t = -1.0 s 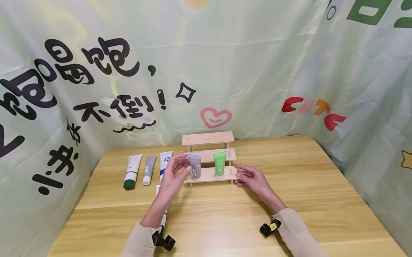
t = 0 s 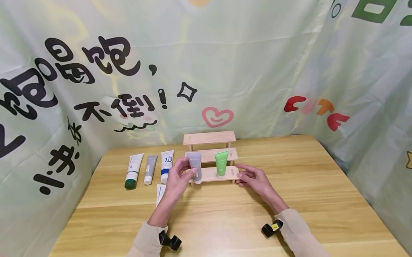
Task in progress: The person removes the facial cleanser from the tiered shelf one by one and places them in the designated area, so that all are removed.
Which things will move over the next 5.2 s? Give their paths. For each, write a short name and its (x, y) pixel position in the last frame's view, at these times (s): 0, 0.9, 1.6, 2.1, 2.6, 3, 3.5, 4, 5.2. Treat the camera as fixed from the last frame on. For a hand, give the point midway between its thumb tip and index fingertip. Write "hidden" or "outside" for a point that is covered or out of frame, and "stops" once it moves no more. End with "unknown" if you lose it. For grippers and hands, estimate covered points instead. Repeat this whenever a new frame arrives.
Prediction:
gray cleanser tube with white cap: (196, 166) (176, 174) (157, 183) (148, 191) (144, 201) (143, 205) (144, 209) (143, 209) hidden
left hand: (197, 166) (175, 171) (157, 179) (147, 185) (143, 193) (144, 198) (145, 201) (143, 202) (178, 177)

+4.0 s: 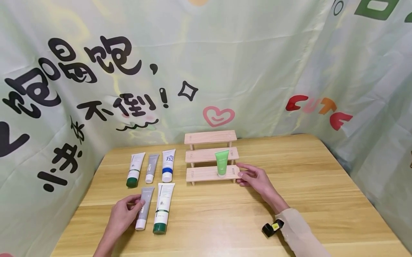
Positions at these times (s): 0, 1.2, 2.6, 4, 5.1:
light green cleanser tube: (221, 163) (221, 163) (222, 163) (202, 171) (168, 181)
left hand: (144, 200) (179, 176) (223, 163) (203, 170) (167, 180)

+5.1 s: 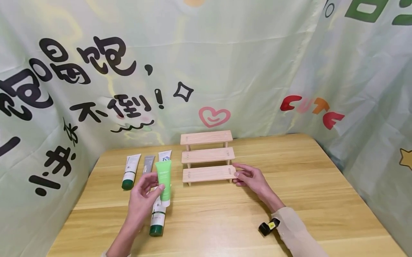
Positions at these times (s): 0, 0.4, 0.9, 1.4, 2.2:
light green cleanser tube: (164, 183) (152, 187) (137, 194) (129, 202) (125, 212)
left hand: (163, 181) (151, 184) (137, 190) (128, 198) (124, 205)

